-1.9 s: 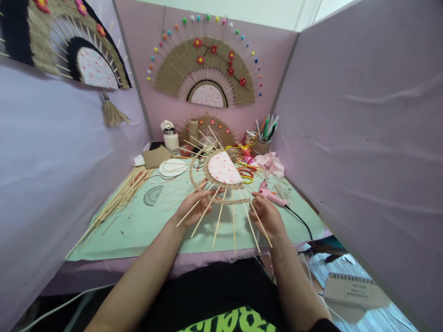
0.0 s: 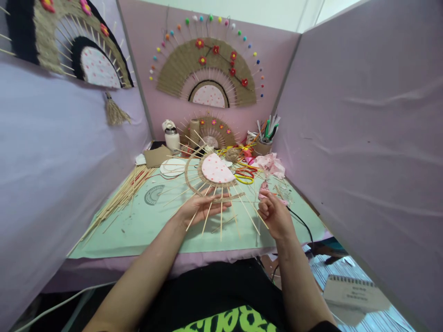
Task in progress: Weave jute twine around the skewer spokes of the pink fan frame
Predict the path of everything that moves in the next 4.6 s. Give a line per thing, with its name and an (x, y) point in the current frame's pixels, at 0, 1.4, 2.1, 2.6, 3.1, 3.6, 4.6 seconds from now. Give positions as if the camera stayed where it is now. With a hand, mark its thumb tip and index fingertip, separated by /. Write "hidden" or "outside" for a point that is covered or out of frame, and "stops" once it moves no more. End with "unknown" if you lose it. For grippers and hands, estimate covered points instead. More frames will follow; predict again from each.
pink fan frame with skewer spokes: (213, 174) (204, 171) (222, 178) (223, 182) (220, 176) (213, 182) (203, 175)
jute twine strand: (255, 201) (257, 202) (259, 198) (241, 197) (236, 192) (222, 200) (229, 198)
left hand: (216, 198)/(219, 186) (210, 191)/(212, 179) (220, 204)/(226, 192) (217, 205)/(228, 194) (197, 179)/(221, 181) (216, 189)/(218, 188) (207, 189)/(207, 176)
right hand: (267, 193)/(262, 192) (264, 205)/(267, 204) (265, 195)/(263, 196) (245, 193)/(241, 196) (243, 188)/(240, 191) (227, 198)/(225, 201) (232, 194)/(232, 198)

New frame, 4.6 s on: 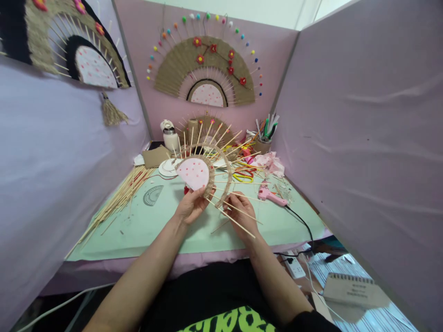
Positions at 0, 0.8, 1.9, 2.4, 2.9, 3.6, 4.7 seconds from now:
pink fan frame with skewer spokes: (202, 175) (199, 178) (192, 175) (204, 181) (204, 181) (209, 187) (198, 190)
jute twine strand: (228, 198) (228, 199) (252, 199) (242, 197) (234, 197) (235, 191) (221, 190)
left hand: (206, 189)/(205, 176) (206, 196)/(214, 190) (198, 193)/(206, 184) (205, 202)/(217, 195) (200, 196)/(213, 185) (204, 198)/(216, 195) (201, 224)/(203, 206)
right hand: (231, 194)/(231, 198) (230, 195)/(230, 197) (260, 199)/(263, 194) (245, 193)/(245, 196) (235, 192)/(235, 197) (233, 188)/(235, 185) (221, 190)/(224, 185)

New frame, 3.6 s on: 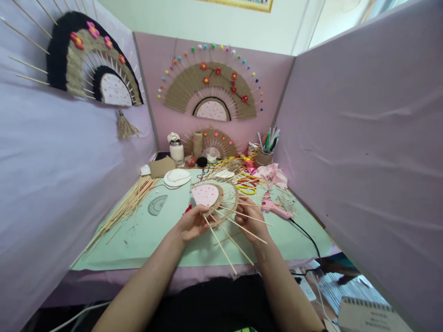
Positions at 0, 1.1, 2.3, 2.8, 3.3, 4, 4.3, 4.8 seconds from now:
pink fan frame with skewer spokes: (213, 197) (203, 200) (196, 198) (200, 200) (201, 205) stops
jute twine strand: (239, 203) (225, 201) (234, 206) (236, 212) (233, 213) (238, 215) (250, 221) (251, 218)
left hand: (208, 209)/(220, 206) (205, 235)/(207, 217) (208, 233)/(206, 211) (200, 234)/(211, 216) (194, 230)/(187, 219) (218, 225)/(224, 220) stops
right hand: (237, 199)/(239, 197) (225, 202)/(228, 196) (239, 211)/(242, 206) (243, 212)/(246, 209) (242, 212)/(247, 209) (248, 213)/(251, 209) (258, 220)/(258, 216) (259, 215)/(263, 212)

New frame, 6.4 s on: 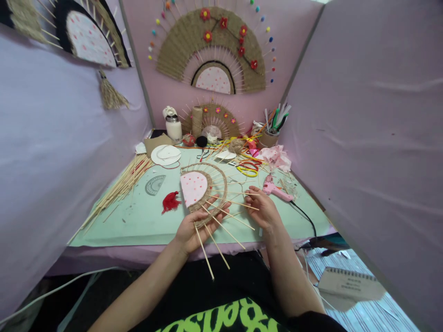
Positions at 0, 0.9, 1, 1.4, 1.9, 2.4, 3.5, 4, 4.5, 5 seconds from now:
pink fan frame with skewer spokes: (202, 191) (207, 191) (210, 191) (211, 193) (209, 187) (201, 178) (193, 173) (198, 181) (193, 175) (187, 174)
jute twine strand: (243, 192) (247, 194) (246, 194) (245, 194) (247, 193) (242, 195) (249, 198) (240, 193) (243, 194) (254, 192)
left hand: (210, 215)/(216, 197) (210, 221)/(219, 197) (210, 223)/(222, 199) (197, 204)/(222, 200) (204, 200)/(219, 191) (186, 203)/(204, 191) (168, 180)/(197, 187) (172, 184)/(201, 194) (161, 175)/(196, 184) (158, 173)/(190, 177)
right hand: (248, 192)/(252, 187) (252, 190)/(252, 187) (250, 192)/(249, 191) (247, 188)/(246, 190) (251, 188)/(250, 191) (245, 192)/(246, 194) (253, 200)/(256, 194) (242, 190)/(242, 193) (245, 192)/(255, 200) (259, 191)/(259, 193)

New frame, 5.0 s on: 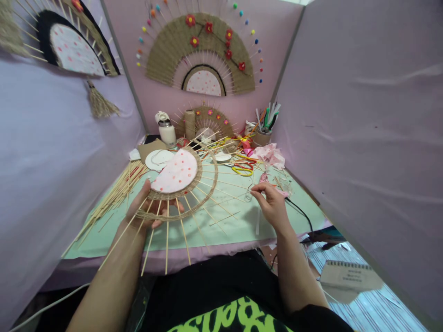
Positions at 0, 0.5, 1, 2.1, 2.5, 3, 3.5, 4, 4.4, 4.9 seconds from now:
pink fan frame with skewer spokes: (181, 178) (184, 187) (187, 190) (181, 190) (180, 192) (183, 197) (192, 172) (207, 167) (194, 171) (184, 168)
jute twine strand: (248, 192) (247, 193) (239, 189) (253, 185) (242, 189) (230, 182) (226, 181) (230, 183) (227, 187) (248, 189)
left hand: (151, 180)/(184, 181) (151, 193)/(182, 194) (151, 193)/(185, 200) (153, 194)/(175, 198) (149, 197)/(171, 205) (155, 199)/(174, 218) (153, 182)/(166, 168) (183, 169)/(191, 158) (167, 171)/(198, 163) (161, 171)/(193, 163)
right hand: (253, 191)/(253, 192) (252, 189)/(251, 193) (241, 184)/(241, 187) (256, 182)/(256, 184) (247, 179)/(249, 185) (229, 169)/(226, 169) (237, 170)/(236, 164) (242, 174)/(242, 173) (234, 177)/(233, 183) (252, 186)/(256, 185)

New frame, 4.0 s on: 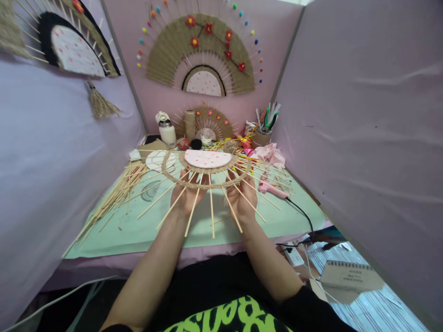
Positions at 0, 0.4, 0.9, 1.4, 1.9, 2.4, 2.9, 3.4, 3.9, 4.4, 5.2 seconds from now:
pink fan frame with skewer spokes: (207, 167) (194, 171) (184, 169) (182, 168) (184, 169) (199, 176) (209, 180) (213, 169) (221, 175) (220, 179) (201, 173)
jute twine strand: (230, 184) (227, 187) (248, 189) (255, 190) (256, 187) (248, 183) (247, 184) (247, 187) (244, 192) (240, 197) (243, 195)
left hand: (183, 169)/(191, 159) (167, 172)/(198, 164) (161, 172)/(193, 163) (159, 171)/(190, 163) (160, 173)/(192, 163) (170, 174)/(207, 171) (180, 174)/(211, 175) (178, 177)/(203, 172) (196, 180)/(213, 177) (203, 185)/(214, 178) (197, 184)/(211, 177)
right hand: (242, 174)/(243, 173) (234, 177)/(233, 183) (252, 186)/(257, 186) (262, 192)/(267, 186) (262, 187)/(267, 186) (248, 179)/(254, 178) (251, 189)/(250, 177) (251, 184)/(253, 183) (248, 190)/(246, 192) (244, 196)/(240, 199) (247, 194)/(248, 186)

